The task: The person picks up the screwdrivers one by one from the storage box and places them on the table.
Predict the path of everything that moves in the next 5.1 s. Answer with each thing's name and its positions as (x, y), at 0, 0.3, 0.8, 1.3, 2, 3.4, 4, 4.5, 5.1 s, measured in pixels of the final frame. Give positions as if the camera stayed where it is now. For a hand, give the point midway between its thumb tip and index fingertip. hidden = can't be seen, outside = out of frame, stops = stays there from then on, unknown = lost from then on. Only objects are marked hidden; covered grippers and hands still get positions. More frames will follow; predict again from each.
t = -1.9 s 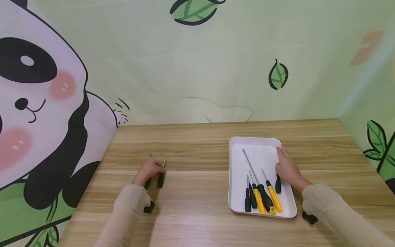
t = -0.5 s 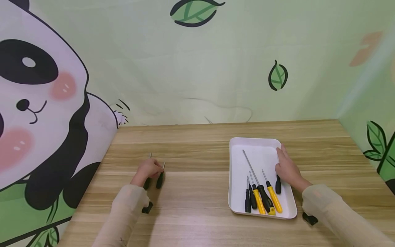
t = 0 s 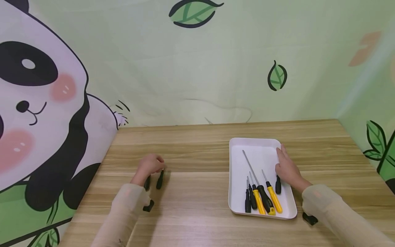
left hand: (166, 161) (172, 160) (181, 161) (192, 162) (208, 167) (242, 182) (244, 186) stops

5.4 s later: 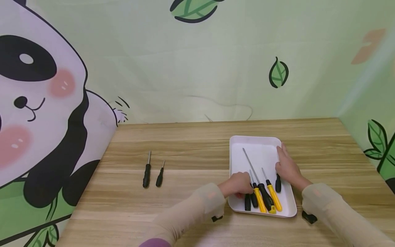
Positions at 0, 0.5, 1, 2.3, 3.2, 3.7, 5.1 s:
small black screwdriver: (248, 200) (246, 200) (246, 198) (243, 182) (227, 171) (219, 168) (191, 166)
left hand: (242, 185) (242, 184) (242, 184) (239, 170) (225, 159) (217, 156) (192, 155)

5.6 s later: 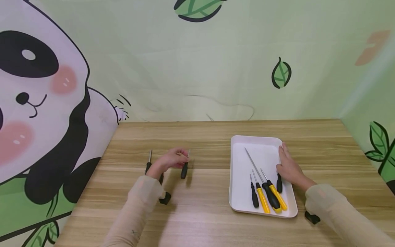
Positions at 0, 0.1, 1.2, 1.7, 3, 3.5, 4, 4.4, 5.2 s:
small black screwdriver: (185, 167) (184, 167) (178, 174) (177, 175) (177, 174) (178, 173) (179, 173) stops
left hand: (187, 156) (186, 156) (179, 161) (179, 162) (178, 162) (177, 163) (177, 163) (177, 159) (185, 155)

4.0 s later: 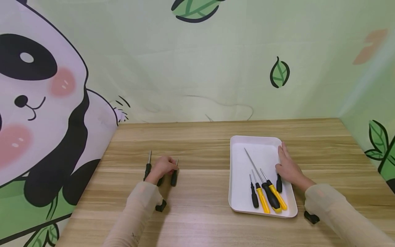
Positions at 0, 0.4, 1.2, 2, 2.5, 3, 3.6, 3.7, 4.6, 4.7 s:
left hand: (177, 164) (176, 160) (185, 156) (197, 156) (206, 159) (216, 162) (230, 169) (232, 169) (244, 175) (244, 175)

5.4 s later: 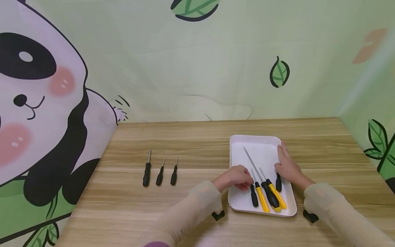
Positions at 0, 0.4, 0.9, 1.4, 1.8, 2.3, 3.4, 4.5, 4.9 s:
small black screwdriver: (253, 193) (253, 194) (254, 194) (254, 194) (251, 193) (251, 189) (248, 176) (226, 166) (214, 165)
left hand: (245, 178) (245, 179) (245, 181) (246, 181) (246, 181) (247, 178) (243, 164) (223, 157) (211, 155)

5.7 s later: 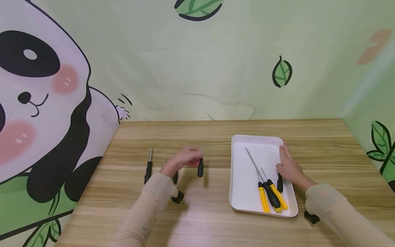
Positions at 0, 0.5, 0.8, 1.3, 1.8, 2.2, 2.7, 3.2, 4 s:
small black screwdriver: (201, 165) (194, 167) (192, 167) (190, 170) (189, 171) stops
left hand: (199, 155) (193, 156) (192, 157) (189, 160) (188, 161) (187, 162) (186, 162) (187, 163) (184, 160)

